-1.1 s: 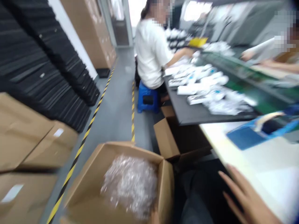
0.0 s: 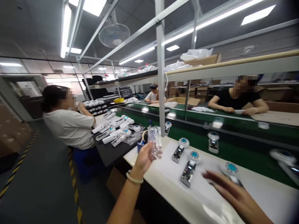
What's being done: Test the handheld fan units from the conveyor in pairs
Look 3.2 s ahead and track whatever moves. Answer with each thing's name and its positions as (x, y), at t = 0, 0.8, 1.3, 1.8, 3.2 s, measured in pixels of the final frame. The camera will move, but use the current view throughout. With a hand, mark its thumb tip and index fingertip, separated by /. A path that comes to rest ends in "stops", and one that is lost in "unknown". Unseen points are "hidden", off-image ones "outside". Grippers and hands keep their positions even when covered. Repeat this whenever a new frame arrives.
clear plastic cover: (155, 142) (226, 188) (213, 181) (199, 143) (205, 158)
small clear plastic bag: (155, 138) (228, 170) (239, 148) (252, 141) (211, 133)
left hand: (151, 141)/(156, 143) (214, 200)/(218, 195) (199, 200)/(201, 184) (180, 157)/(184, 146) (190, 172)/(192, 164)
right hand: (213, 189)/(204, 175) (240, 165)/(230, 162) (253, 143)/(250, 138) (253, 138)/(243, 127) (221, 128)/(217, 124)

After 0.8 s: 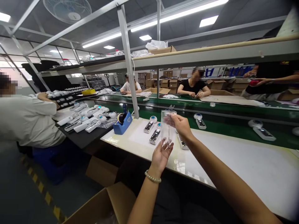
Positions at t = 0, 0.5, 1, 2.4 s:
clear plastic cover: (167, 131) (157, 125) (148, 104) (157, 118)
small clear plastic bag: (168, 121) (178, 111) (185, 106) (164, 105)
left hand: (162, 140)/(165, 138) (148, 135)/(151, 129) (136, 113)/(140, 107) (145, 123)/(148, 121)
right hand: (171, 114)/(168, 115) (184, 106)/(181, 103) (186, 105)/(182, 99) (169, 100)/(167, 98)

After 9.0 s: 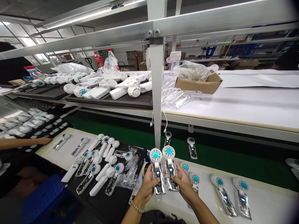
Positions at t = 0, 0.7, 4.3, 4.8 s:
white handheld fan with blue hub: (157, 170) (154, 171) (168, 180) (172, 179)
white handheld fan with blue hub: (171, 168) (167, 168) (187, 182) (192, 184)
left hand: (162, 179)/(159, 164) (158, 179)/(157, 164) (172, 186)/(165, 173) (176, 183)/(170, 171)
right hand: (172, 174)/(172, 160) (168, 174)/(168, 160) (188, 187)/(182, 180) (193, 187)/(189, 177)

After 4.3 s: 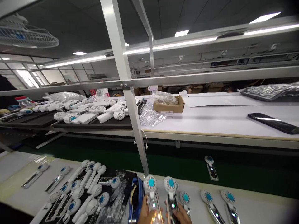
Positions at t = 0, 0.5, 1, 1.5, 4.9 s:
white handheld fan with blue hub: (153, 200) (156, 197) (162, 203) (160, 203) hidden
white handheld fan with blue hub: (172, 200) (177, 201) (180, 202) (175, 202) hidden
left hand: (156, 205)/(151, 193) (159, 200)/(155, 189) (167, 212)/(162, 196) (164, 212)/(161, 195) (188, 115)/(181, 102)
right hand: (173, 205)/(168, 200) (176, 203)/(174, 195) (180, 208)/(178, 198) (175, 206)/(173, 196) (220, 166)/(216, 157)

